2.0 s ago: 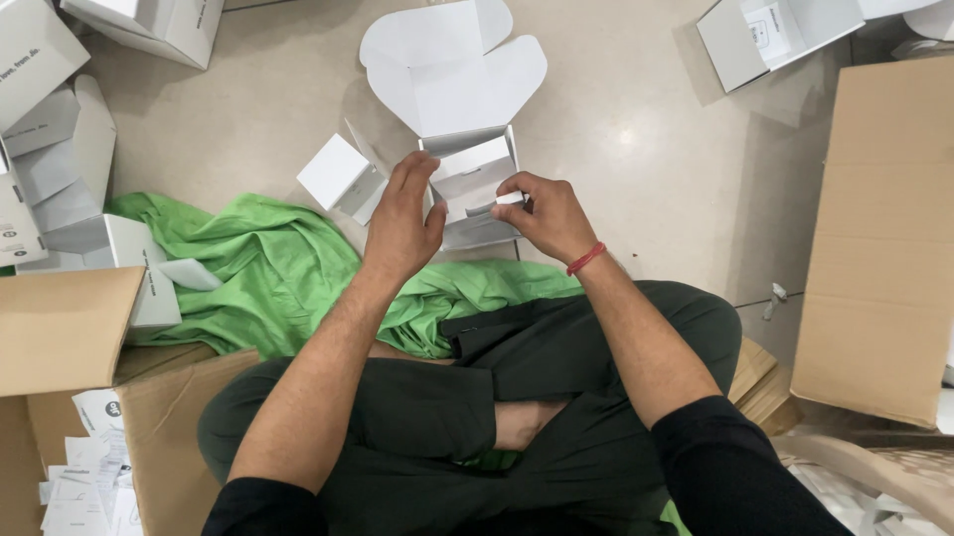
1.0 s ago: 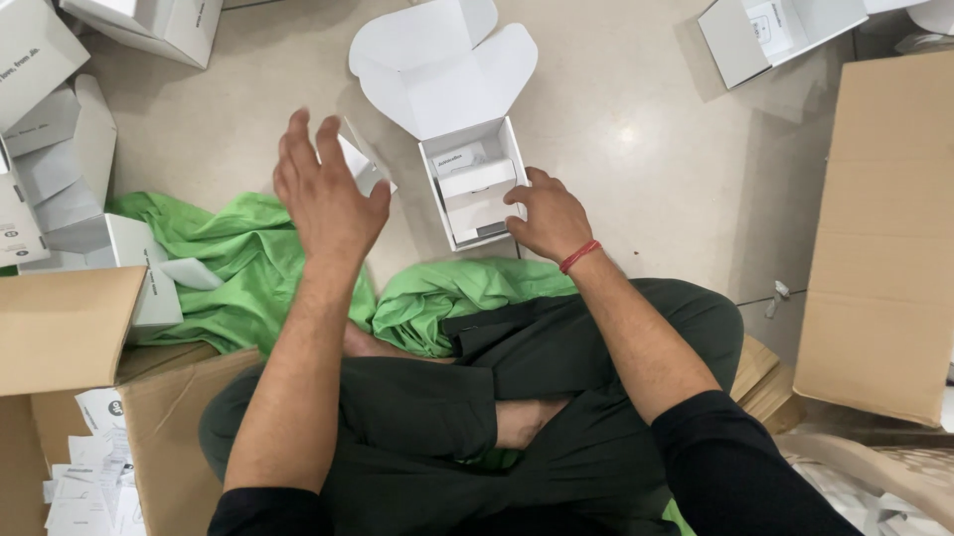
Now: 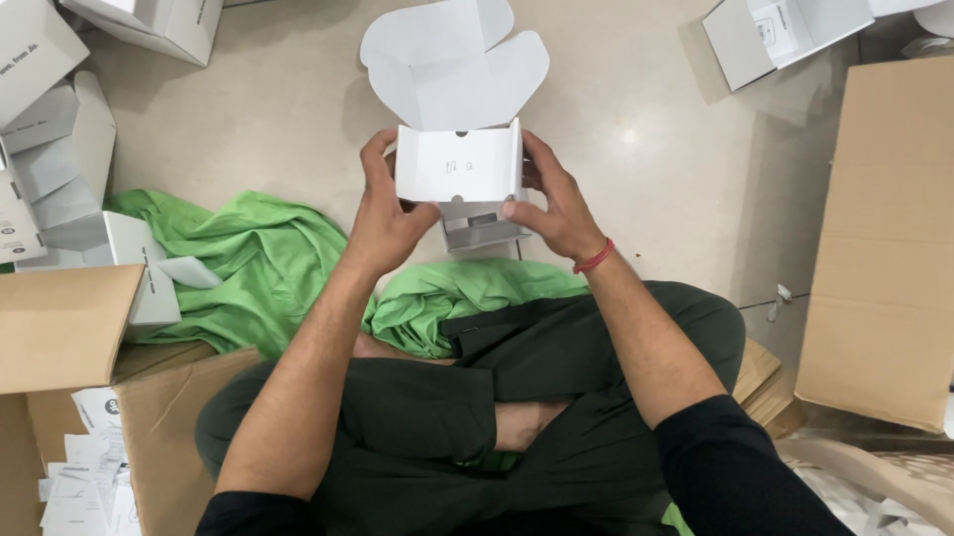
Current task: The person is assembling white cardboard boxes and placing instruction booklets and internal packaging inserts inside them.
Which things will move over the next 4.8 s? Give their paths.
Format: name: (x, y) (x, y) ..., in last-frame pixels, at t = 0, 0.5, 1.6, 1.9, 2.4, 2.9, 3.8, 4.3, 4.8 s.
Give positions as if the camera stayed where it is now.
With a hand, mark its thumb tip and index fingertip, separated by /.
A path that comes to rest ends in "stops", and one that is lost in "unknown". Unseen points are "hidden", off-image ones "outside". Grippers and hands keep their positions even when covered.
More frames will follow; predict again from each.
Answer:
white Jio product box: (474, 208) (474, 208) (471, 168) (473, 169) (476, 173) (481, 177) (455, 174) (449, 172) (448, 170)
white notched cardboard insert: (458, 164) (470, 168) (471, 189) (470, 190) (471, 191) (478, 201) (469, 198) (469, 192) (462, 191)
left hand: (429, 199)/(392, 138) (444, 215)/(415, 138) (432, 229)/(430, 157) (432, 230)/(430, 155) (435, 230)/(431, 159) (447, 242)/(441, 172) (448, 240)/(436, 178) (459, 242)/(435, 169) (454, 238)/(430, 161)
right hand: (500, 210)/(519, 127) (519, 174)/(514, 140) (514, 215)/(502, 148) (518, 211)/(504, 146) (519, 220)/(506, 154) (522, 220)/(511, 158) (522, 211)/(499, 154) (509, 220)/(509, 148) (502, 215)/(503, 184)

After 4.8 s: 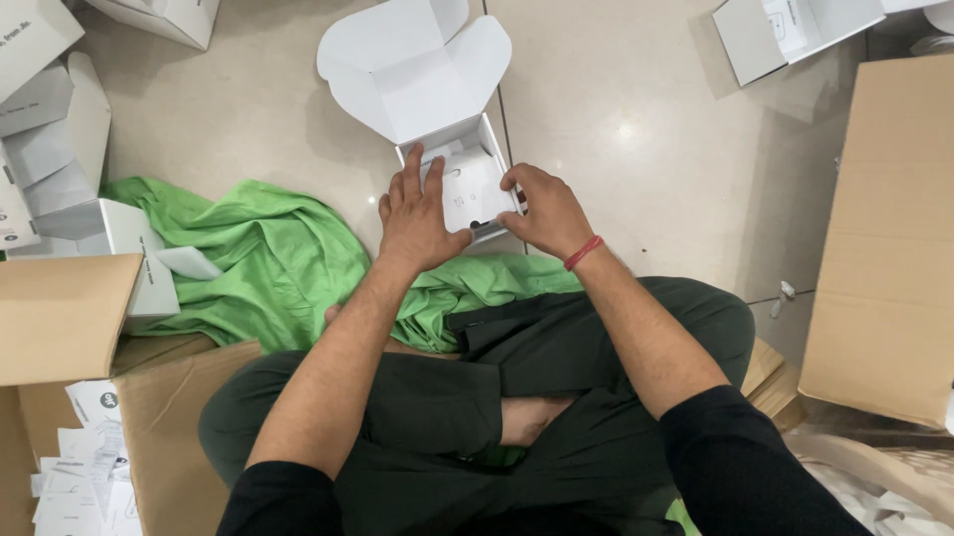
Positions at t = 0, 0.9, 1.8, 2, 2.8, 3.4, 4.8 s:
white Jio product box: (453, 167) (452, 165) (453, 166) (454, 165) (471, 181) (461, 174) (474, 176)
white notched cardboard insert: (468, 188) (457, 168) (459, 173) (459, 173) (470, 173) hidden hidden
left hand: (457, 235)/(436, 157) (433, 212)/(416, 151) (415, 172)/(388, 146) (416, 175)/(393, 150) (443, 204)/(415, 142) (430, 166)/(417, 124) (443, 187)/(438, 159)
right hand: (507, 213)/(508, 182) (507, 221)/(502, 165) (516, 207)/(510, 149) (520, 209)/(506, 149) (508, 200)/(522, 174) (539, 167)/(576, 107) (508, 198)/(520, 127)

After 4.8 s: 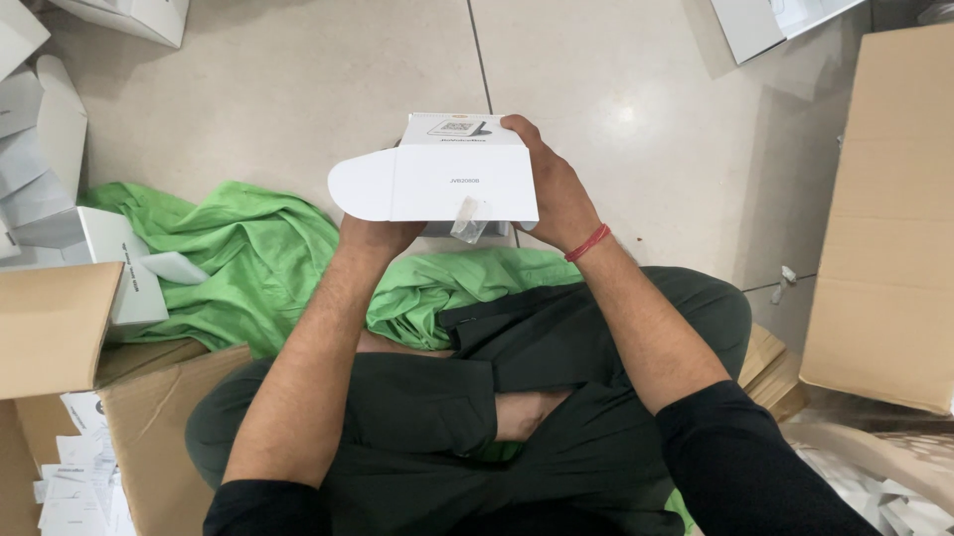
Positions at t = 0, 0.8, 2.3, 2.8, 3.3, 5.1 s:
white Jio product box: (459, 173) (476, 192) (456, 160) (453, 156) (447, 148) (513, 2)
left hand: (428, 185)/(421, 157) (417, 178)/(403, 137) (424, 187)/(409, 168) (440, 230)/(394, 141) (418, 214)/(414, 148) (441, 243)/(448, 193)
right hand: (495, 194)/(504, 121) (531, 171)/(520, 123) (478, 222)/(497, 178) (486, 231)/(499, 169) (500, 209)/(498, 146) (527, 82)/outside

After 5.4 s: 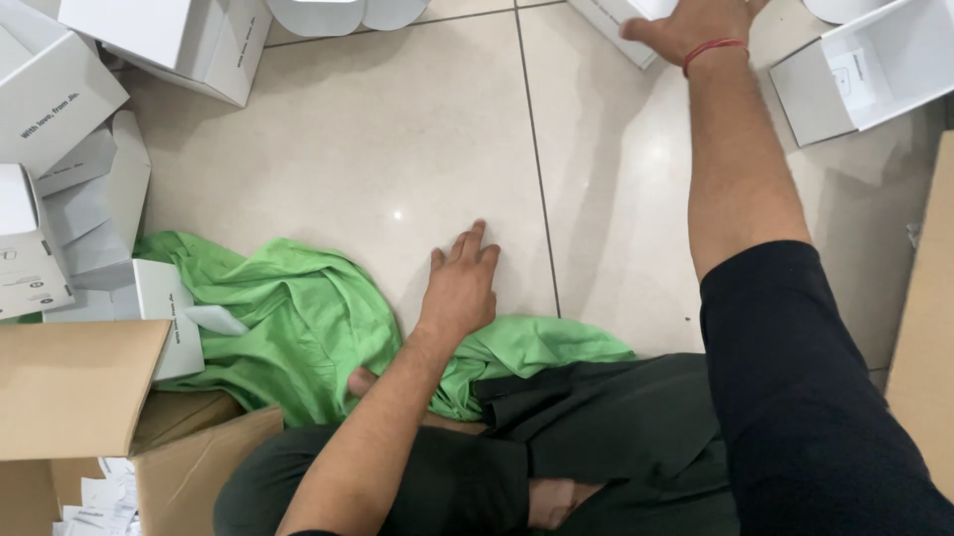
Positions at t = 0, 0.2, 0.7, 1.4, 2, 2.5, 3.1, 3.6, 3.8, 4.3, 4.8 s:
white Jio product box: (626, 22) (625, 12) outside (659, 62) stops
white cardboard box with lid: (142, 33) (142, 33) (142, 33) (142, 33) (444, 162) (511, 250) (509, 257) (507, 260) stops
left hand: (479, 291)/(490, 249) (483, 290)/(490, 247) (477, 284)/(490, 247) (217, 123)/(117, 34) (391, 235)/(396, 233) (484, 297)/(458, 262) (478, 306)/(451, 239) (319, 254)/(265, 202) unknown
right hand: (623, 34)/outside outside outside (555, 283)/(567, 250) (570, 251)/(560, 222) (545, 283)/(558, 247) (542, 288)/(556, 247) (538, 279)/(569, 228) (545, 268)/(577, 225) stops

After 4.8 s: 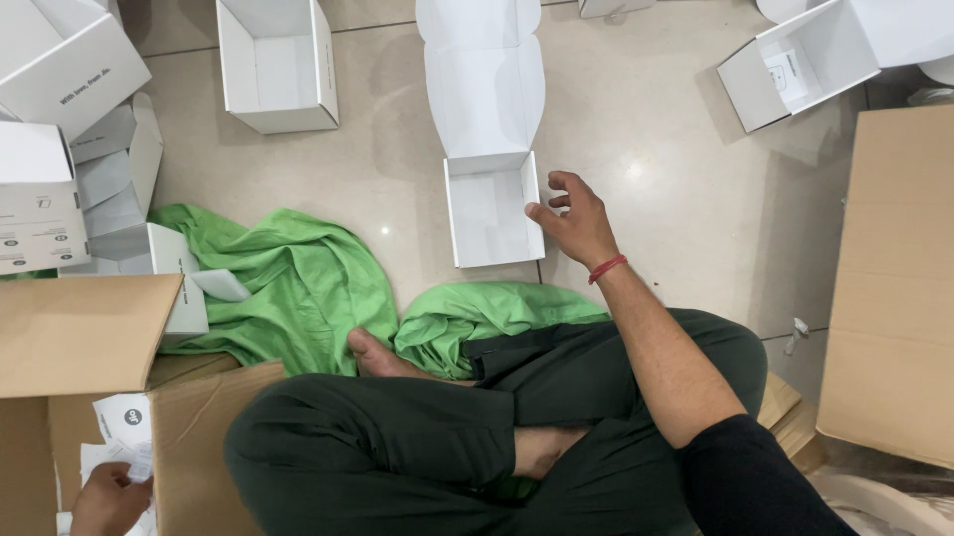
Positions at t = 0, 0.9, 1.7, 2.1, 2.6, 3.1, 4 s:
Jio instruction booklet: (116, 462) (104, 418) (528, 176) (521, 174) (517, 178) (512, 180) (506, 180)
left hand: (158, 474)/(117, 470) (109, 421)/(91, 428) (491, 200)/(468, 205) (483, 198)/(476, 186) (470, 186)/(455, 164) (466, 182)/(464, 185) (470, 206)/(462, 176)
right hand: (529, 208)/(553, 177) (525, 207)/(548, 177) (525, 197)/(520, 191) (534, 185)/(536, 181) (536, 185)/(538, 180) (528, 194)/(535, 177) (525, 204)/(525, 190)

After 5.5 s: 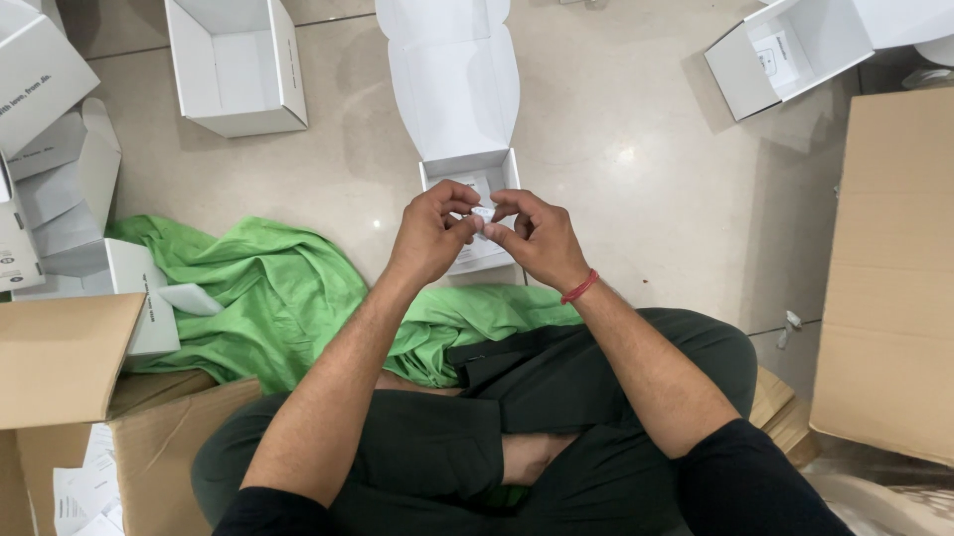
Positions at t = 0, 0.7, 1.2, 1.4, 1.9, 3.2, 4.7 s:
white cardboard box with lid: (468, 186) (468, 186) (471, 205) (476, 203) (478, 196) (497, 207) (486, 203)
left hand: (476, 220)/(472, 201) (434, 200)/(417, 170) (447, 234)/(439, 192) (445, 234)/(439, 186) (448, 231)/(440, 182) (471, 244)/(439, 171) (470, 243)/(449, 181)
right hand: (488, 228)/(493, 202) (502, 213)/(511, 186) (504, 234)/(510, 193) (504, 237)/(509, 194) (507, 241)/(511, 190) (640, 190)/(679, 147) (594, 183)/(589, 172)

